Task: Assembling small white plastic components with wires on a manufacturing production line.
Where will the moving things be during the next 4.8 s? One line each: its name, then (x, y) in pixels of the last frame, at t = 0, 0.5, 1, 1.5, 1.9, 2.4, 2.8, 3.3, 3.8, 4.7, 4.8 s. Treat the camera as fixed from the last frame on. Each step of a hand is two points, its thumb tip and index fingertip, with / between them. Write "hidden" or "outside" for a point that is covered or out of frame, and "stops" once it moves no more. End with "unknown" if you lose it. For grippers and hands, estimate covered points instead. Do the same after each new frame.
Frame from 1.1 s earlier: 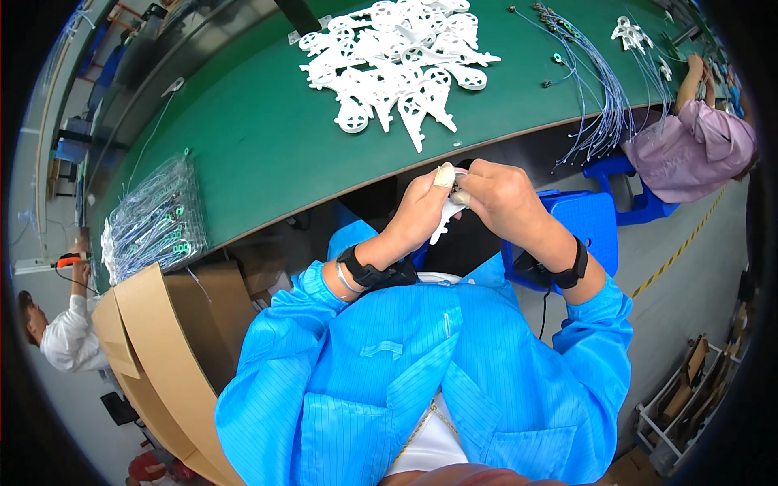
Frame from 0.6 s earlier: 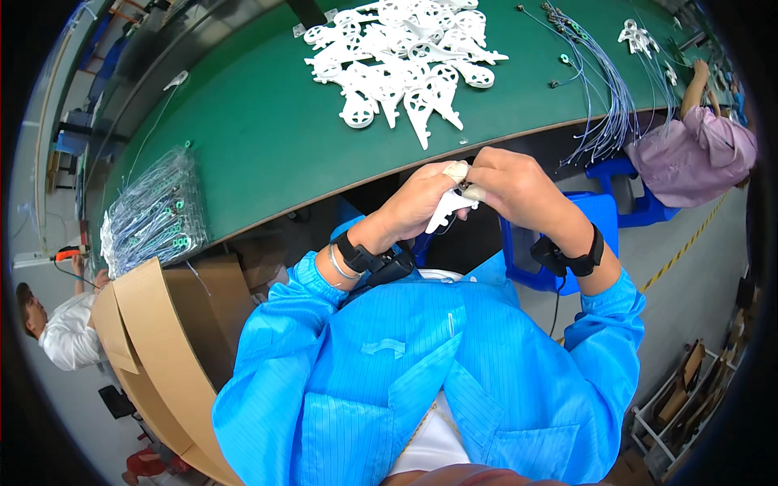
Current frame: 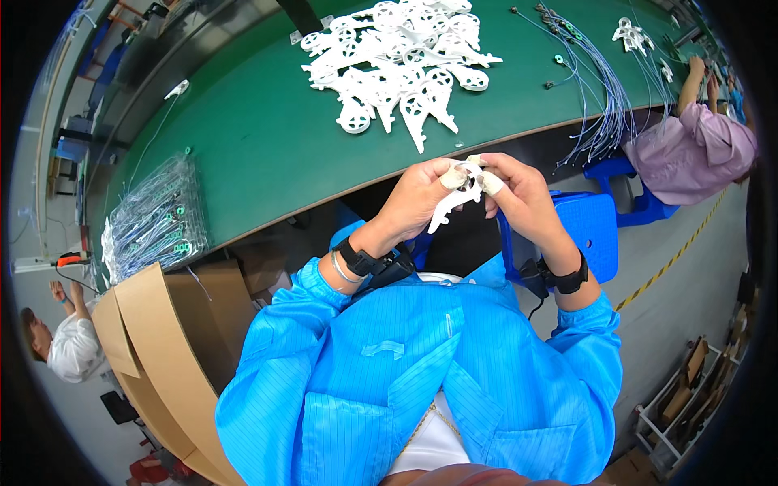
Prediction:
white plastic wheel housing with blue wire: (459, 191) (466, 199) (465, 196) (454, 202) (456, 193) (456, 196) (439, 176) (353, 148) (353, 147) (287, 188) (286, 184)
left hand: (464, 174)/(477, 178) (471, 212)/(479, 194) (468, 210)/(474, 191) (459, 212)/(467, 194) (463, 203)/(473, 186) (472, 219)/(470, 188) (452, 194)/(455, 165) (343, 137)/(358, 130) (340, 130)/(366, 131) (280, 165)/(290, 162) (280, 164)/(290, 164)
right hand: (484, 183)/(476, 166) (462, 226)/(470, 178) (455, 212)/(458, 176) (448, 212)/(453, 181) (452, 201)/(447, 170) (458, 204)/(449, 172) (442, 175)/(431, 161) (360, 123)/(349, 139) (378, 122)/(369, 151) (346, 204)/(339, 161) (348, 203)/(341, 159)

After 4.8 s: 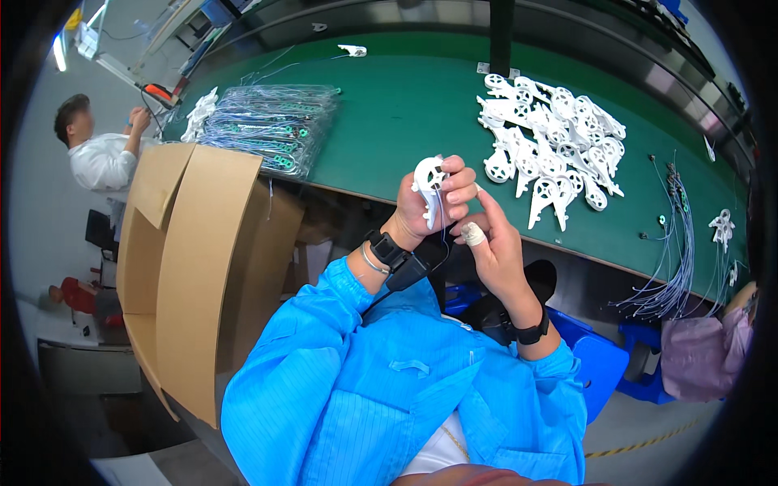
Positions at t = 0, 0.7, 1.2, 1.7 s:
white plastic wheel housing with blue wire: (429, 182) (445, 127) outside (422, 25)
left hand: (435, 164)/(444, 171) (437, 91)/(457, 110) outside (413, 10)/(429, 2)
right hand: (464, 230)/(477, 193) (445, 191)/(473, 139) (541, 159)/(553, 122) (486, 75)/(495, 43)

